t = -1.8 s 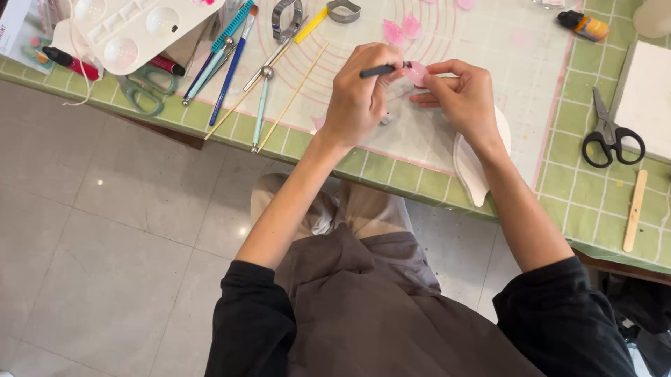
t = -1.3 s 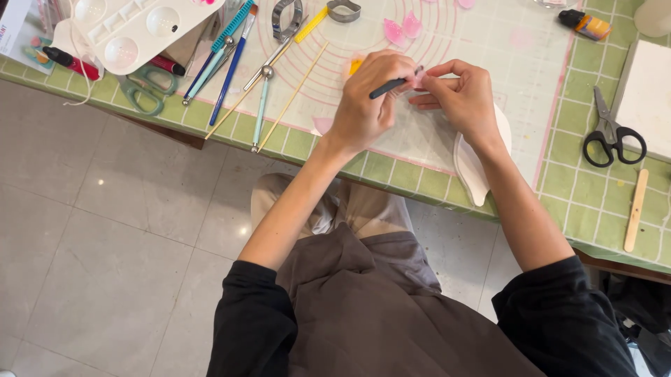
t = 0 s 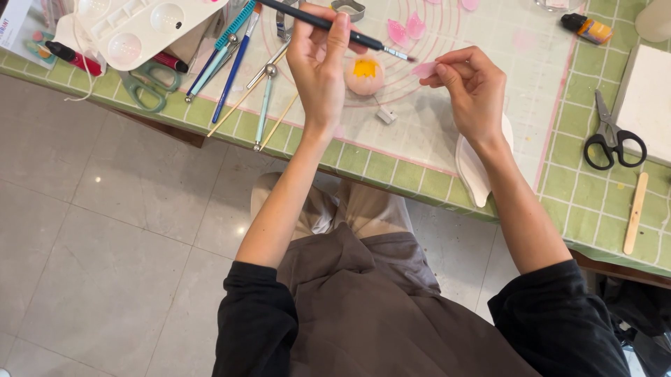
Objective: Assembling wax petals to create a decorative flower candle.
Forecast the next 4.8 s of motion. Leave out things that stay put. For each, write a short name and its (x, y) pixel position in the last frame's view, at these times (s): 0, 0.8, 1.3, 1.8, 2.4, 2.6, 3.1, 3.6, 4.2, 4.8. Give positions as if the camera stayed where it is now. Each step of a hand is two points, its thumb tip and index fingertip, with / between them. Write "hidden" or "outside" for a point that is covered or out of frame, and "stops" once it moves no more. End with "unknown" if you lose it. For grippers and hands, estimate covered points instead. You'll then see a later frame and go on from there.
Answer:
dark-handled paintbrush: (335, 26) (329, 39) (324, 35) (344, 41) (357, 30) (358, 37) (379, 47) (364, 21) (347, 26) (387, 67)
pink wax petal: (425, 70) (429, 67) (433, 63) (435, 66) (445, 65) (444, 63) (443, 68) (438, 72) (432, 68) (435, 64)
left hand: (342, 18)/(341, 24) (348, 36)/(345, 39) (340, 30)/(339, 32) (363, 34)/(358, 41) (380, 28)/(375, 29) (384, 39)/(380, 39) (407, 46)/(400, 47) (392, 22)/(389, 23) (370, 23)/(364, 28) (408, 63)/(402, 63)
right hand: (442, 65)/(441, 63) (447, 62)/(445, 60) (447, 63)/(443, 58) (446, 67)/(438, 65) (453, 77)/(437, 75) (454, 75)/(437, 74) (452, 80)/(435, 78) (447, 83)/(428, 82) (445, 71)/(435, 71) (450, 65)/(448, 61)

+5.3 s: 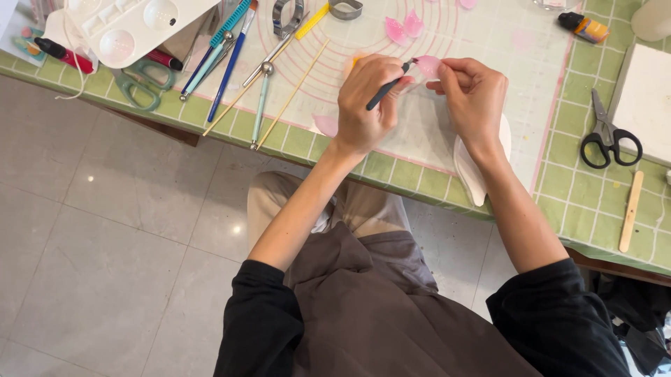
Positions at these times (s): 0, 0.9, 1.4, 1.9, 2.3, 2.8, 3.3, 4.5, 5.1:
dark-handled paintbrush: (391, 84) (395, 81) (379, 78) (234, 95) (247, 109) (250, 110) (344, 45) (203, 58) (196, 93)
pink wax petal: (429, 66) (426, 70) (432, 60) (434, 24) (422, 23) (427, 22) (407, 38) (430, 27) (424, 29)
left hand: (409, 76)/(400, 74) (416, 73)/(410, 72) (395, 69)/(395, 71) (242, 85)/(238, 83) (253, 101)/(250, 102) (252, 102)/(250, 102) (363, 42)/(362, 40) (211, 50)/(208, 42) (199, 83)/(197, 81)
right hand: (443, 67)/(441, 65) (441, 68)/(439, 67) (448, 61)/(446, 64) (449, 36)/(445, 36) (438, 33)/(434, 38) (443, 31)/(438, 36) (427, 39)/(425, 43) (449, 32)/(445, 35) (444, 32)/(442, 38)

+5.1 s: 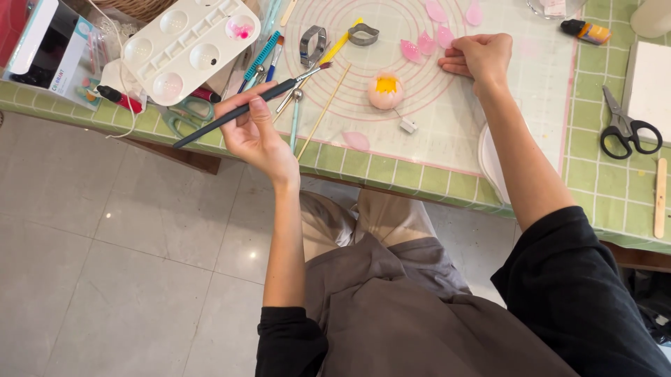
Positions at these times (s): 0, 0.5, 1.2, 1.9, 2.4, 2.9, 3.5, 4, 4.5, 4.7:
dark-handled paintbrush: (252, 106) (236, 108) (224, 59) (213, 13) (170, 14) (389, 75) (403, 83) (402, 85) (398, 90) (411, 104)
pink wax petal: (356, 140) (356, 140) (362, 141) (382, 120) (424, 79) (440, 65) (438, 73) (434, 73) stops
left hand: (256, 96)/(252, 95) (240, 100)/(236, 99) (203, 5)/(206, 5) (216, 6)/(215, 7) (189, 6)/outside (408, 68)/(403, 62) (422, 75)/(419, 70) (416, 77)/(414, 73) (412, 81)/(411, 78) (419, 92)/(420, 86)
right hand: (457, 40)/(455, 46) (464, 46)/(464, 56) (357, 149)/(358, 130) (393, 106)/(375, 110) (432, 87)/(416, 73) (451, 59)/(444, 61) (450, 63)/(444, 66) (448, 66)/(442, 70) stops

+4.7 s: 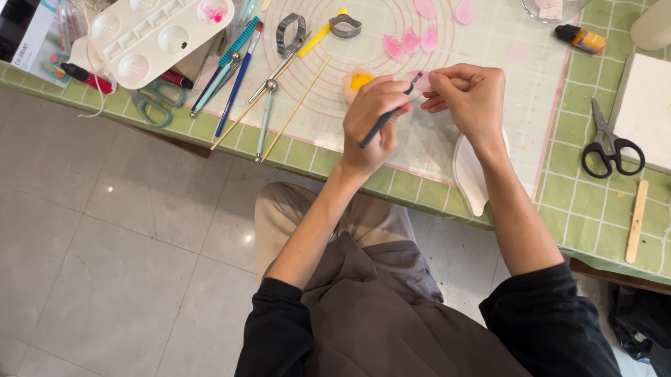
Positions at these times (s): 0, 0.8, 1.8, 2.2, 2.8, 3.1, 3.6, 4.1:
dark-handled paintbrush: (390, 111) (391, 113) (393, 110) (388, 105) (359, 74) (372, 73) (378, 85) (382, 81)
left hand: (400, 98)/(399, 94) (398, 106)/(400, 100) (397, 104)/(402, 98) (391, 101)/(398, 95) (381, 72)/(378, 70) (392, 70)/(383, 68) (402, 81)/(393, 82) (400, 75)/(390, 78)

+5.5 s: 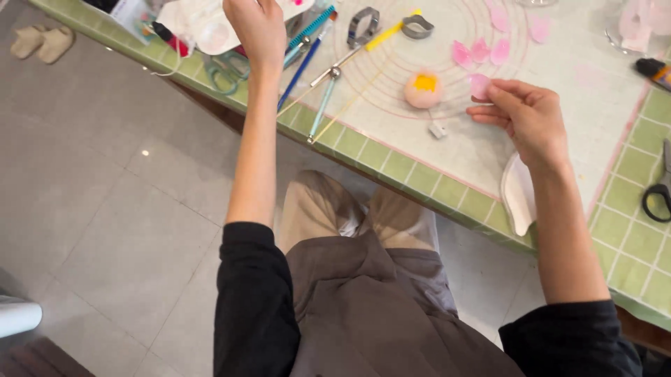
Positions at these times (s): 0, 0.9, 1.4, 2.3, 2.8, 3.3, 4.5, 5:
dark-handled paintbrush: hidden (331, 41) (447, 75) (440, 77) (433, 76) (445, 74) (441, 80) (445, 83)

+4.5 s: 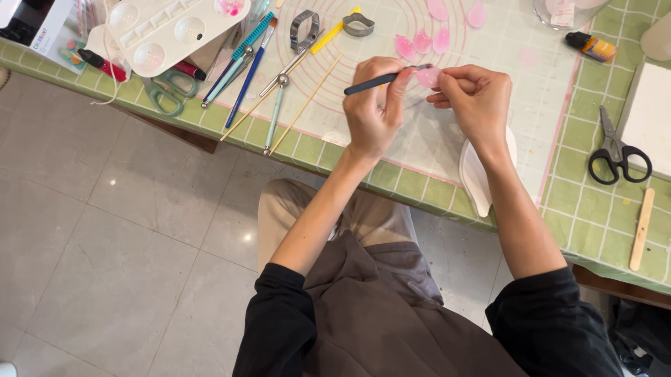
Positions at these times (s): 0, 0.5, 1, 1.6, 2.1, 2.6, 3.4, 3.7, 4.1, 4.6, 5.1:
dark-handled paintbrush: (387, 79) (391, 81) (389, 88) (387, 68) (385, 74) (398, 78) (404, 99) (386, 93) (388, 89) (405, 95) (351, 74)
left hand: (412, 69)/(402, 68) (411, 74)/(401, 76) (414, 77)/(403, 80) (405, 60)/(398, 65) (410, 66)/(402, 66) (416, 68)/(408, 70) (425, 89)/(414, 90) (411, 85)/(401, 87) (411, 78)/(401, 81) (423, 82)/(410, 86) (375, 66)/(369, 67)

